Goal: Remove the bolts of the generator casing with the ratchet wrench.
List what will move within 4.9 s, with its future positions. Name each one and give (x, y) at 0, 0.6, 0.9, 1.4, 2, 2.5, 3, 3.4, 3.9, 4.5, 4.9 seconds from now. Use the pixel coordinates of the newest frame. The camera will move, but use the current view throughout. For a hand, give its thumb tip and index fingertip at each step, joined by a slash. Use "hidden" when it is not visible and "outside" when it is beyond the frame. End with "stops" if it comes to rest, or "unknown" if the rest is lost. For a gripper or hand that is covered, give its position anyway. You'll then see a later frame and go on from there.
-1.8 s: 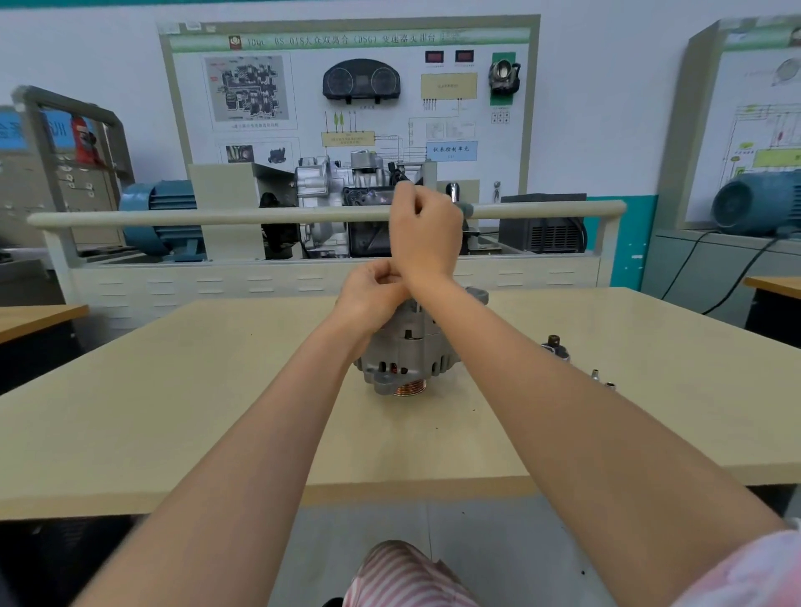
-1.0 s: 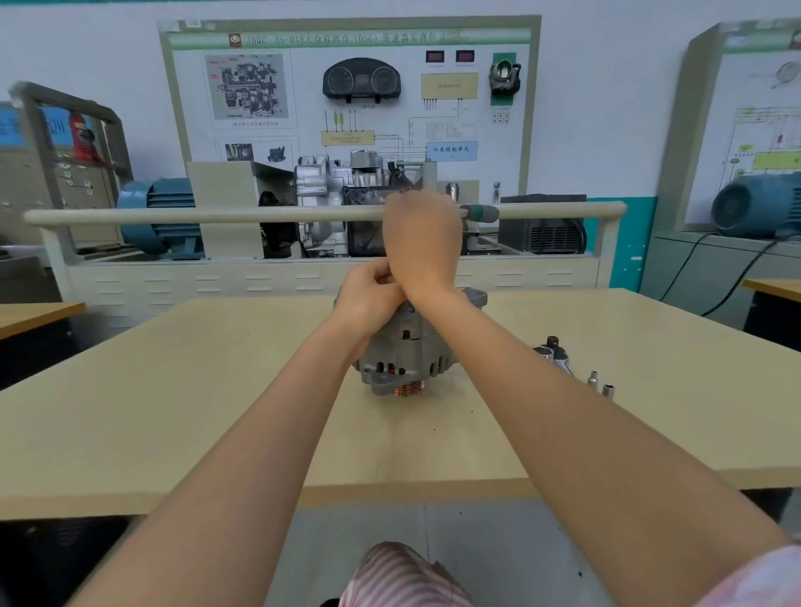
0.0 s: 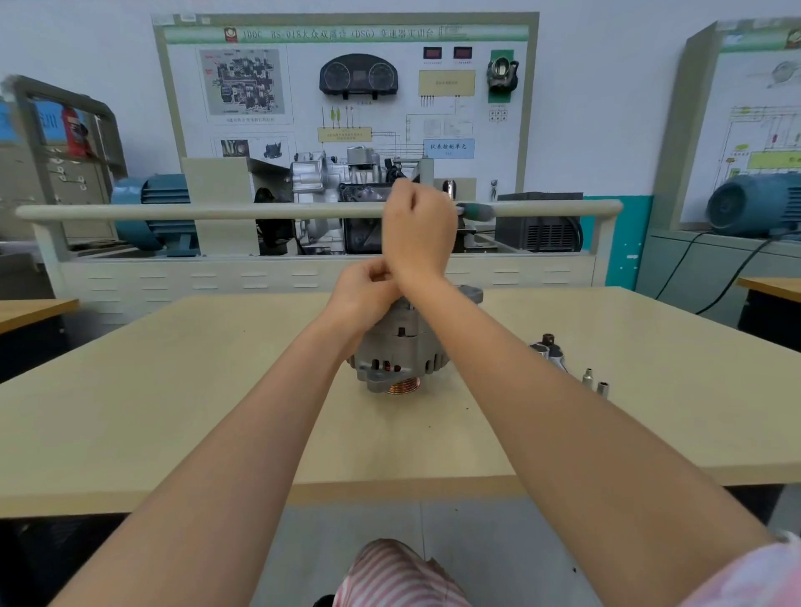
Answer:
green-handled ratchet wrench: (453, 210) (452, 202) (382, 211) (438, 211) (454, 211) (437, 214) (388, 211) (415, 208) (450, 203) (449, 205) (380, 210)
left hand: (404, 285)/(412, 282) (396, 289)/(399, 289) (418, 275)/(426, 266) (412, 281)/(419, 278) (403, 285)/(409, 288) (397, 285)/(402, 292) (422, 279)/(432, 278) (410, 284)/(423, 285) (390, 291)/(390, 300) (391, 291)/(394, 297) (420, 279)/(434, 277)
right hand: (404, 182)/(397, 223) (385, 192)/(379, 232) (412, 175)/(417, 198) (396, 180)/(399, 218) (391, 185)/(391, 226) (388, 192)/(383, 223) (422, 181)/(426, 201) (396, 183)/(400, 217) (389, 196)/(379, 223) (386, 201)/(384, 225) (419, 178)/(413, 201)

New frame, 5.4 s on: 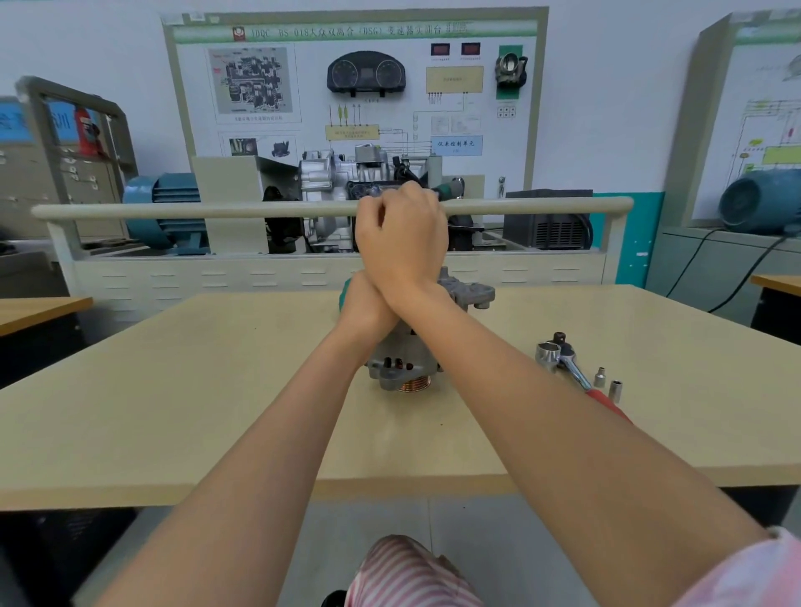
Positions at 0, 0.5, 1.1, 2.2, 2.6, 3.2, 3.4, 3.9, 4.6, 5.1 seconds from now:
green-handled ratchet wrench: (441, 194) (478, 210) (511, 223) (517, 329) (515, 323) (522, 329) (524, 326) (518, 332) (496, 252) (427, 234)
long steel bolt: hidden hidden hidden (301, 376) hidden hidden hidden (253, 367) stops
left hand: (405, 285)/(403, 287) (401, 294)/(409, 298) (432, 285)/(432, 273) (307, 351)/(309, 351) (313, 357)/(316, 358) (351, 271)/(372, 269) (344, 272)/(364, 271) (349, 285)/(362, 268) (405, 301)/(394, 268) (431, 279)/(438, 297)
right hand: (379, 197)/(373, 224) (396, 213)/(407, 207) (425, 185)/(431, 176) (478, 261)/(481, 264) (478, 259)/(483, 263) (507, 268)/(499, 272) (509, 263)/(507, 266) (502, 263)/(500, 272) (428, 218)/(434, 197) (402, 227)/(391, 227)

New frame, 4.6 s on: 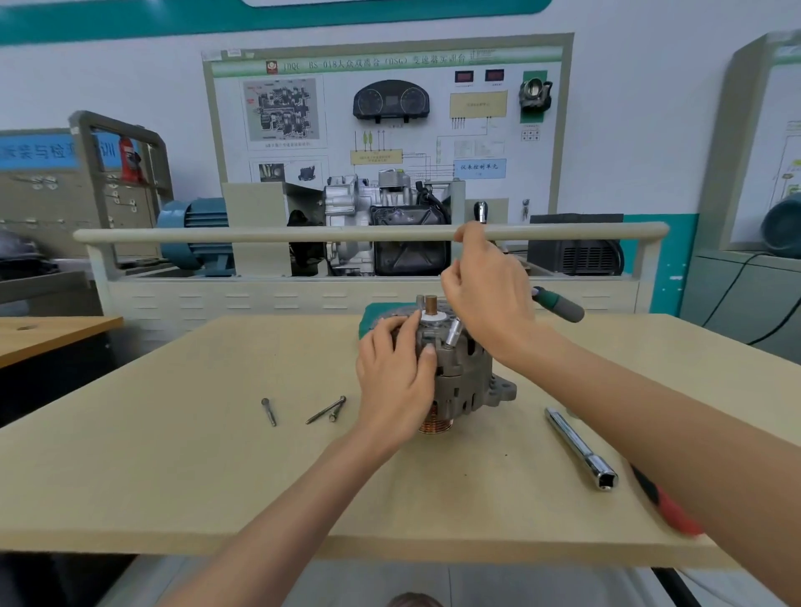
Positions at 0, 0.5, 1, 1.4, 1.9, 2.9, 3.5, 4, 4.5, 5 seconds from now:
green-handled ratchet wrench: (526, 290) (453, 272) (531, 272) (522, 261) (470, 268) (453, 274) (455, 276) (496, 264) (504, 262) (491, 263)
left hand: (428, 340)/(416, 304) (455, 318)/(463, 338) (440, 333)/(446, 350) (451, 317)/(459, 347) (461, 315)/(474, 316) (454, 322)/(462, 314) (454, 320)/(470, 320) (439, 330)/(450, 338) (430, 330)/(440, 335) (454, 328)/(466, 315)
right hand: (453, 254)/(460, 232) (426, 265)/(415, 264) (431, 267)/(445, 269) (430, 258)/(440, 283) (438, 247)/(450, 275) (444, 244)/(427, 268) (451, 231)/(429, 275) (421, 256)/(416, 290) (409, 262)/(420, 280) (453, 254)/(472, 263)

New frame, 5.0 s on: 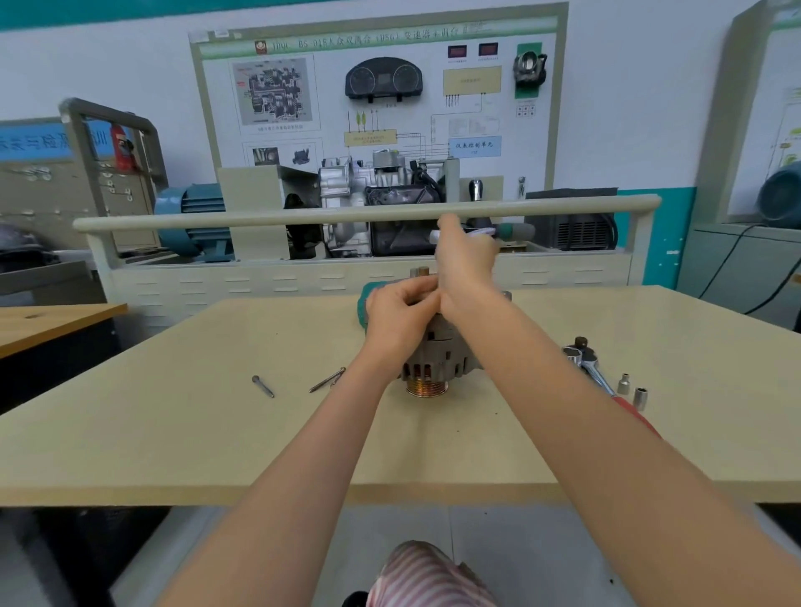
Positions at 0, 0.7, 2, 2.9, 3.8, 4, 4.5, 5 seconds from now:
green-handled ratchet wrench: (478, 233) (486, 223) (444, 239) (433, 241) (434, 238) (458, 232) (457, 234) (430, 237)
left hand: (444, 295)/(456, 283) (444, 295)/(448, 293) (446, 292)/(440, 292) (447, 293)/(442, 291) (447, 290)/(449, 287) stops
right hand: (442, 225)/(460, 233) (449, 226)/(438, 224) (436, 235)/(428, 227) (425, 237)/(413, 230) (433, 233)/(418, 232) (443, 226)/(443, 228) (441, 225)/(441, 229) (414, 234)/(396, 238)

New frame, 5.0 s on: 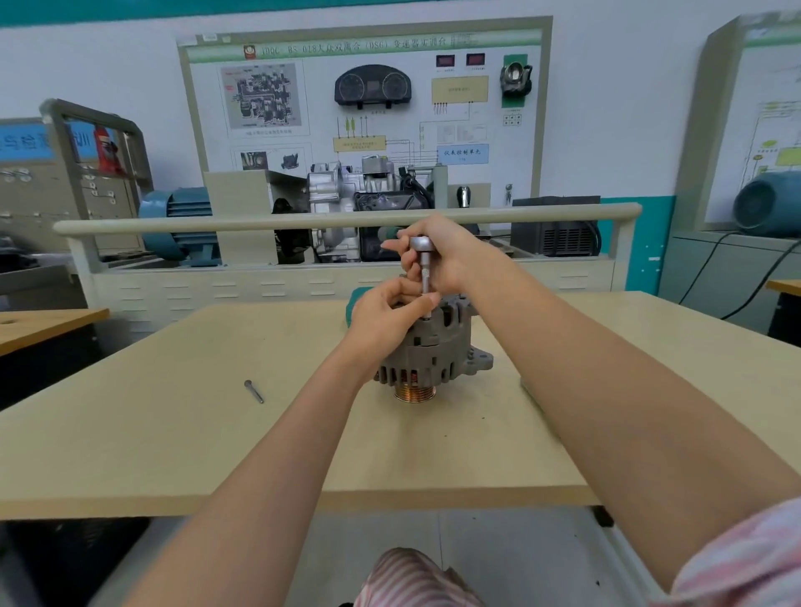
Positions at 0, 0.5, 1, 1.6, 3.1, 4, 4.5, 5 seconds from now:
green-handled ratchet wrench: (418, 243) (417, 242) (425, 243) (403, 242) (414, 246) (418, 244) (425, 252) (477, 236)
left hand: (437, 294)/(436, 296) (436, 295)/(438, 296) (432, 298)/(430, 297) (436, 293)/(441, 291) (429, 298)/(433, 295) (432, 295)/(434, 291) (433, 289)/(440, 287) (416, 294)/(424, 293)
right hand: (402, 241)/(385, 244) (398, 240)/(382, 249) (436, 235)/(426, 238) (399, 242)/(379, 255) (397, 227)/(391, 211) (406, 229)/(400, 249) (425, 200)/(418, 242) (385, 225)/(397, 248)

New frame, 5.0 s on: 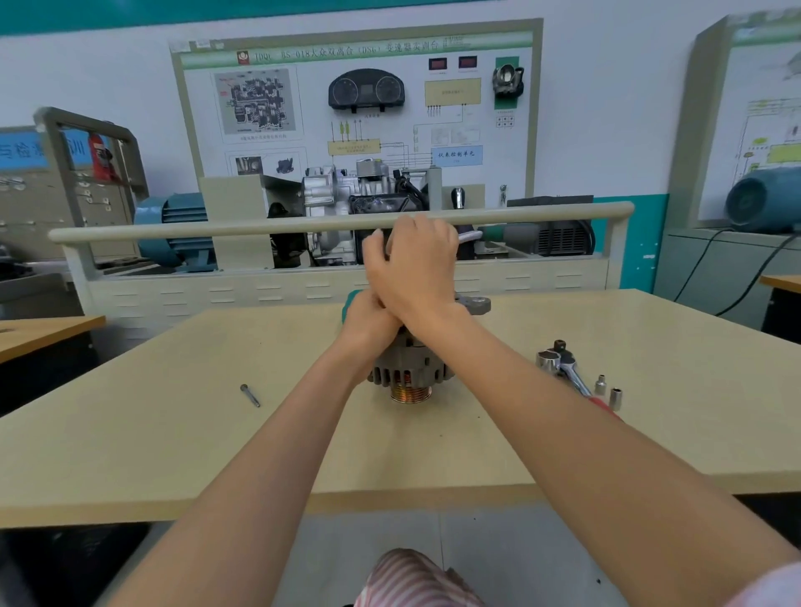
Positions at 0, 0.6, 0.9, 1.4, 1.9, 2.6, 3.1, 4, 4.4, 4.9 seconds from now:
green-handled ratchet wrench: (468, 237) (479, 240) (407, 240) (460, 236) (465, 232) (423, 242) (413, 252) (413, 252) (466, 230) (418, 247)
left hand: (409, 295)/(417, 294) (406, 294)/(414, 295) (422, 288)/(435, 286) (413, 301)/(425, 304) (406, 306)/(419, 312) (418, 296)/(432, 298) (420, 291)/(443, 289) (422, 283)/(439, 295) (401, 298)/(412, 296) (423, 284)/(439, 303)
right hand: (377, 227)/(390, 250) (388, 239)/(398, 247) (418, 204)/(419, 232) (391, 228)/(400, 266) (397, 230)/(392, 256) (394, 213)/(402, 249) (409, 205)/(410, 239) (410, 201)/(411, 241) (367, 237)/(381, 263) (400, 211)/(385, 257)

